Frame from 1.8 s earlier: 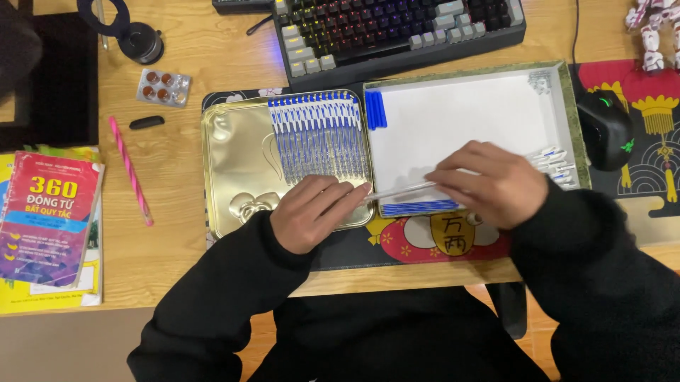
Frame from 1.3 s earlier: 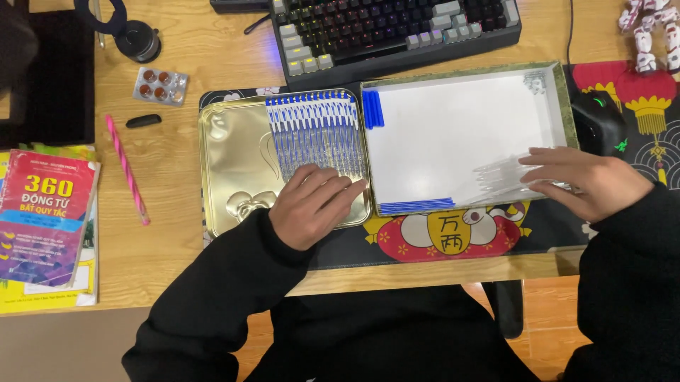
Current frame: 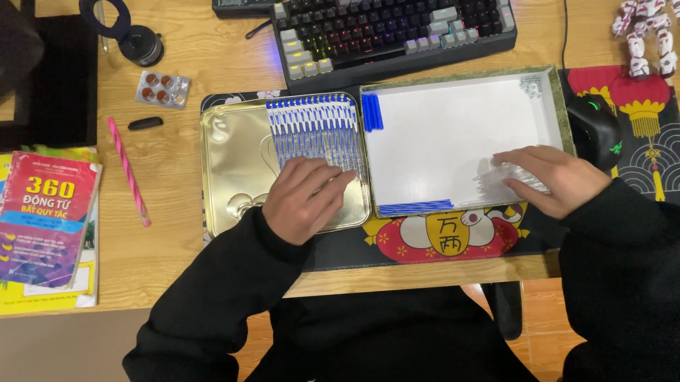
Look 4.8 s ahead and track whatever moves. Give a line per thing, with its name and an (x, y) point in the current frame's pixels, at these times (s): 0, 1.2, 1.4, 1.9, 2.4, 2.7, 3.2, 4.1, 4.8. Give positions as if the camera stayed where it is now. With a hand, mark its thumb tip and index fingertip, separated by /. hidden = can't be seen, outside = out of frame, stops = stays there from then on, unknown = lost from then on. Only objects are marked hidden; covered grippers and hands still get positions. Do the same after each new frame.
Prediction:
clear ballpoint pen with white and blue clip: (277, 142) (270, 131) (268, 130) (232, 129) (271, 128) (334, 160) (344, 176) (345, 172) (359, 190)
blue pen plunger: (269, 105) (265, 107) (261, 107) (226, 111) (273, 108) (361, 138) (373, 153) (367, 146) hidden
left hand: (340, 184)/(351, 175) (275, 146)/(274, 133) (275, 147)/(272, 135) (249, 143)/(243, 143) (268, 141)/(269, 120) (330, 174)/(337, 153) (344, 186)/(354, 163) (340, 184)/(348, 160) (348, 198)/(362, 179)
right hand: (511, 185)/(498, 159) (460, 161)/(452, 142) (464, 160)/(455, 140) (464, 155)/(457, 135) (410, 172)/(402, 165) (356, 225)/(345, 221) (352, 220)/(347, 218) (347, 214)/(351, 218) (384, 158)/(393, 178)

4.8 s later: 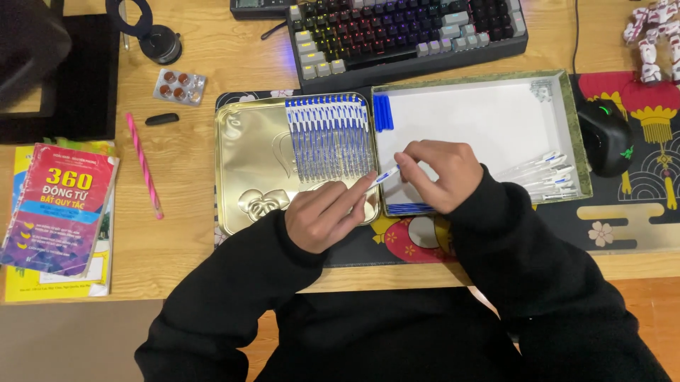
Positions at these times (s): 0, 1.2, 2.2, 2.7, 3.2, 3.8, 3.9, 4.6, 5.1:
clear ballpoint pen with white and blue clip: (372, 185) (359, 180) stops
blue pen plunger: hidden (404, 157) (396, 116) (391, 116) hidden hidden hidden hidden (392, 111)
left hand: (360, 193)/(375, 174) (343, 190)/(363, 171) (348, 187)/(365, 169) stops
right hand: (396, 154)/(405, 175) (422, 150)/(412, 149) (409, 135)/(398, 111) (394, 132)/(392, 113) (386, 128)/(389, 109) (390, 127)/(386, 109) (390, 127)/(387, 109) (386, 130)/(386, 109) (400, 134)/(392, 113)

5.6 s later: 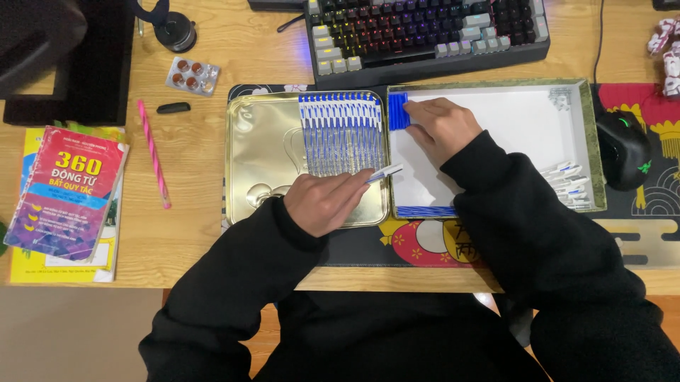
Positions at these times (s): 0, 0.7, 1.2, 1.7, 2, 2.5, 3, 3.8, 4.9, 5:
clear ballpoint pen with white and blue clip: (372, 177) (372, 177) (372, 176) (372, 175) (372, 175) (374, 173) (378, 181) (349, 143) (341, 136) (340, 136)
blue ink refill: hidden hidden hidden hidden hidden hidden hidden (431, 153) (433, 206) (433, 206)
left hand: (364, 187)/(373, 171) (365, 186)/(374, 170) (364, 186)/(371, 171) (364, 186)/(372, 171) (365, 185)/(373, 170) (363, 178)/(379, 166) (370, 181)/(380, 174) (333, 149)/(341, 135) (328, 145)/(336, 129) (328, 145)/(336, 130)
right hand: (410, 128)/(406, 109) (407, 129)/(411, 108) (407, 133)/(413, 116) (407, 127)/(410, 114) (408, 128)/(412, 114) (416, 145)/(411, 135) (404, 184)/(402, 177) (467, 162)/(459, 153) (433, 195)/(433, 190) (429, 181)/(427, 177)

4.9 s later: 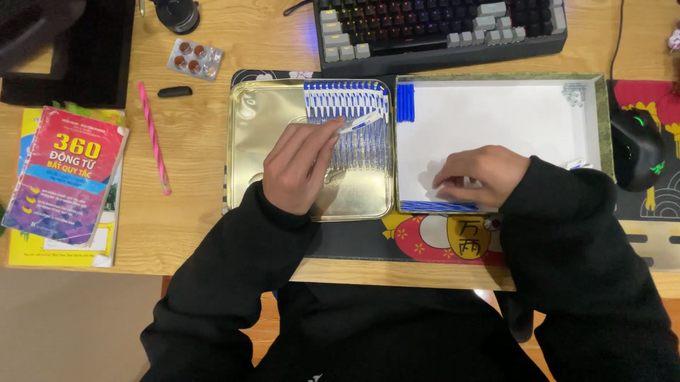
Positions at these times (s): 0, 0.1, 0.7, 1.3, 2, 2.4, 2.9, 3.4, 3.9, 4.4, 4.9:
clear ballpoint pen with white and blue clip: (348, 127) (347, 127) (345, 127) (347, 130) (348, 132) (347, 132) (347, 132) (325, 117) (325, 116) (349, 129) (371, 150)
small metal pen spring: hidden hidden hidden hidden hidden hidden hidden hidden (438, 128) (578, 92) hidden
left hand: (334, 136)/(343, 120) (334, 136)/(343, 121) (332, 136)/(340, 120) (332, 138)/(341, 123) (333, 139)/(342, 127) (335, 140)/(341, 126) (332, 139)/(341, 124) (310, 123)/(318, 107) (312, 124)/(320, 108) (331, 136)/(340, 121) (359, 156)/(365, 142)
right hand: (439, 191)/(439, 186) (436, 176)/(434, 172) (357, 135)/(368, 126) (353, 141)/(360, 132) (352, 139)/(359, 132) (346, 138)/(352, 132) (346, 143)/(348, 136) (345, 155)/(343, 151) (429, 134)/(437, 125) (572, 97)/(586, 95) (503, 136)/(503, 123)

